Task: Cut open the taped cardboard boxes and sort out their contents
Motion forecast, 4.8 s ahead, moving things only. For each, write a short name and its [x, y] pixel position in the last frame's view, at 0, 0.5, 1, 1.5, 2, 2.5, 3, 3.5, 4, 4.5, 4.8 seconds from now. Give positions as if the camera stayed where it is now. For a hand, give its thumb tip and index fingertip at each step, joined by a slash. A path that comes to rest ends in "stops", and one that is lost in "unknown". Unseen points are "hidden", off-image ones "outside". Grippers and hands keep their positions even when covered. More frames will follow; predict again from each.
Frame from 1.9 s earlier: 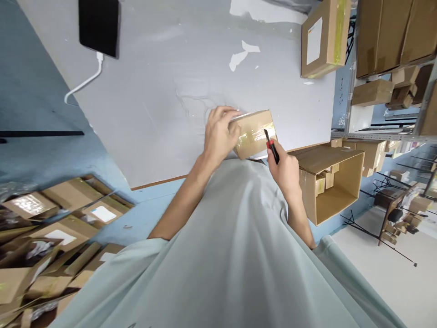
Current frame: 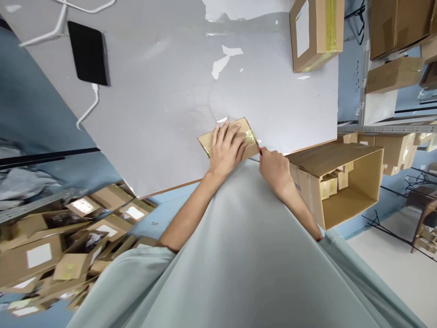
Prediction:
small taped cardboard box: [229, 140] [222, 143] [211, 149] [235, 136] [233, 138] [232, 137] [229, 136] [228, 136] [228, 135] [230, 136] [234, 136]
red and black utility knife: [261, 151] [272, 134] [247, 140] [270, 133] [226, 143] [224, 142] [222, 141] [221, 142] [216, 139] [256, 132] [272, 129]
left hand: [248, 145]/[249, 134] [235, 149]/[223, 126] [189, 168]/[177, 144] [214, 148]/[205, 131] [221, 153]/[212, 126] [223, 152]/[214, 126] [221, 153]/[214, 127] [220, 153]/[213, 127] [220, 152]/[212, 127] [217, 153]/[210, 127] [219, 150]/[208, 127]
right hand: [263, 153]/[262, 151] [268, 136]/[267, 136] [239, 134]/[245, 142] [265, 134]/[266, 134] [220, 147]/[227, 145] [219, 147]/[227, 141] [218, 145]/[225, 139] [218, 145]/[225, 140] [210, 147]/[220, 142] unknown

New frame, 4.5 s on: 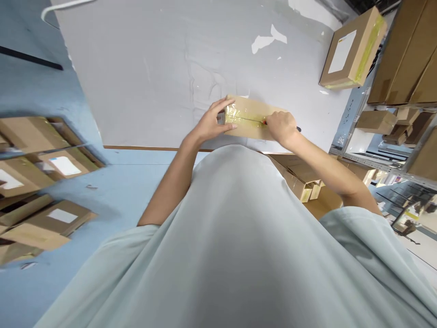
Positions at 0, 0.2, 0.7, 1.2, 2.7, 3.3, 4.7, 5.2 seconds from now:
small taped cardboard box: [254, 118] [253, 120] [250, 121] [248, 122] [257, 127] [262, 128] [262, 129] [257, 126]
red and black utility knife: [275, 124] [288, 128] [286, 131] [288, 132] [284, 137] [252, 145] [255, 159] [288, 140]
left hand: [238, 130]/[234, 101] [240, 127]/[231, 101] [245, 110]/[230, 100] [241, 111]/[227, 101] [232, 113]/[232, 109] [242, 122]/[241, 115] [242, 118]/[242, 115] [280, 136]/[279, 124]

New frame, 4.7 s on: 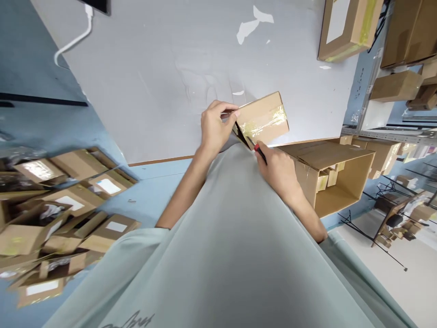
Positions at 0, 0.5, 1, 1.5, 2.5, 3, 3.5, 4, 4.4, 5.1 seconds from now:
small taped cardboard box: [262, 120] [256, 117] [252, 118] [255, 117] [257, 121] [259, 120] [258, 118] [257, 122] [251, 122] [240, 116]
red and black utility knife: [259, 152] [286, 127] [281, 120] [283, 123] [288, 129] [288, 133] [287, 139] [289, 119] [288, 116] [291, 123]
left hand: [239, 112]/[239, 110] [281, 124]/[278, 111] [276, 124]/[274, 113] [281, 122]/[279, 111] [286, 125]/[288, 116] [286, 126]/[285, 117] [279, 124]/[277, 116] [244, 133]/[228, 117] [232, 136]/[223, 132] [254, 121]/[251, 120]
right hand: [259, 153]/[258, 143] [292, 127]/[286, 118] [285, 120]/[280, 108] [284, 127]/[285, 110] [286, 128]/[288, 123] [286, 135]/[288, 127] [292, 138]/[289, 131] [292, 124]/[295, 114] [289, 117]/[287, 108] [263, 115]/[257, 112]

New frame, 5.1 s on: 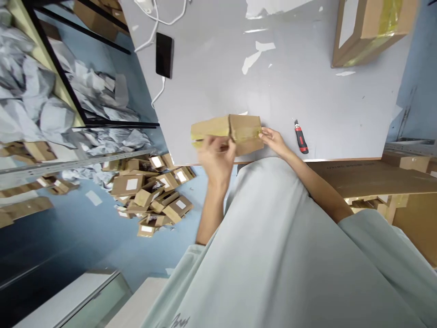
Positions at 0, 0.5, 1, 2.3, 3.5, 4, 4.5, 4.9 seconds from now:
small taped cardboard box: [227, 135] [239, 137] [238, 131] [247, 136] [248, 135] [249, 134] [250, 136] [253, 146]
left hand: [229, 141]/[230, 140] [241, 153]/[239, 140] [235, 153]/[237, 149] [242, 151]/[235, 138] [264, 135]/[267, 131] [273, 140]/[274, 131] unknown
right hand: [255, 133]/[255, 129] [260, 142]/[257, 123] [260, 107]/[263, 109] [259, 144]/[256, 135] [272, 150]/[276, 128] [277, 148]/[275, 137] [276, 147]/[272, 136] [274, 149]/[277, 134]

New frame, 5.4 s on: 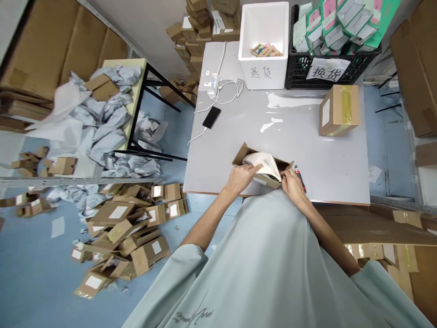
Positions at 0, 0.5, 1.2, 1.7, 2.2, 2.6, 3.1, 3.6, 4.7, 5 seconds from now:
black crossword book: [264, 167] [265, 163] [261, 168] [265, 170] [299, 161] [291, 118] [219, 39] [289, 65] [288, 89] [270, 75]
left hand: [250, 171]/[260, 166] [250, 168]/[259, 163] [247, 171]/[257, 166] [246, 168]/[251, 162] [256, 177]/[263, 175] [275, 139]/[276, 134] [214, 30]/[213, 44] [244, 101]/[254, 107] [258, 133]/[257, 121] [257, 126]/[255, 131]
right hand: [284, 179]/[278, 177] [277, 172]/[271, 164] [278, 180]/[266, 165] [280, 174]/[274, 170] [317, 173]/[317, 171] [303, 144]/[303, 141] [239, 119]/[249, 73] [290, 115]/[276, 110] [315, 114]/[290, 96] [299, 117]/[306, 82]

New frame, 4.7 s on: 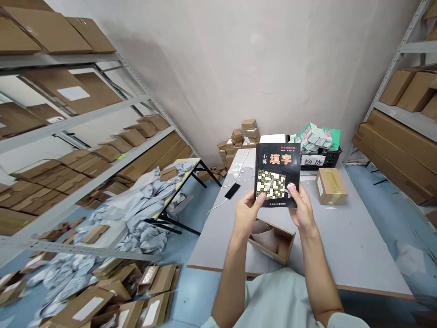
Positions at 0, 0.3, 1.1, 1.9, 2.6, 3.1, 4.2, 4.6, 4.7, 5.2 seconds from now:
black crossword book: [277, 175] [270, 171] [279, 176] [291, 177] [287, 192] [284, 189] [291, 185] [276, 191] [269, 206] [264, 189]
left hand: [265, 193]/[265, 189] [265, 190]/[265, 194] [266, 193]/[270, 194] [274, 200]/[270, 186] [267, 186]/[272, 187] [268, 188]/[270, 179] [290, 203]/[299, 198] [274, 201]/[272, 192] [264, 204]/[263, 203] [254, 196]/[255, 184]
right hand: [289, 183]/[280, 177] [283, 185]/[286, 171] [286, 185]/[283, 176] [292, 184]/[291, 194] [293, 190]/[290, 182] [294, 184]/[292, 178] [286, 188]/[281, 188] [276, 198]/[273, 196] [275, 204]/[274, 201] [269, 188]/[274, 185]

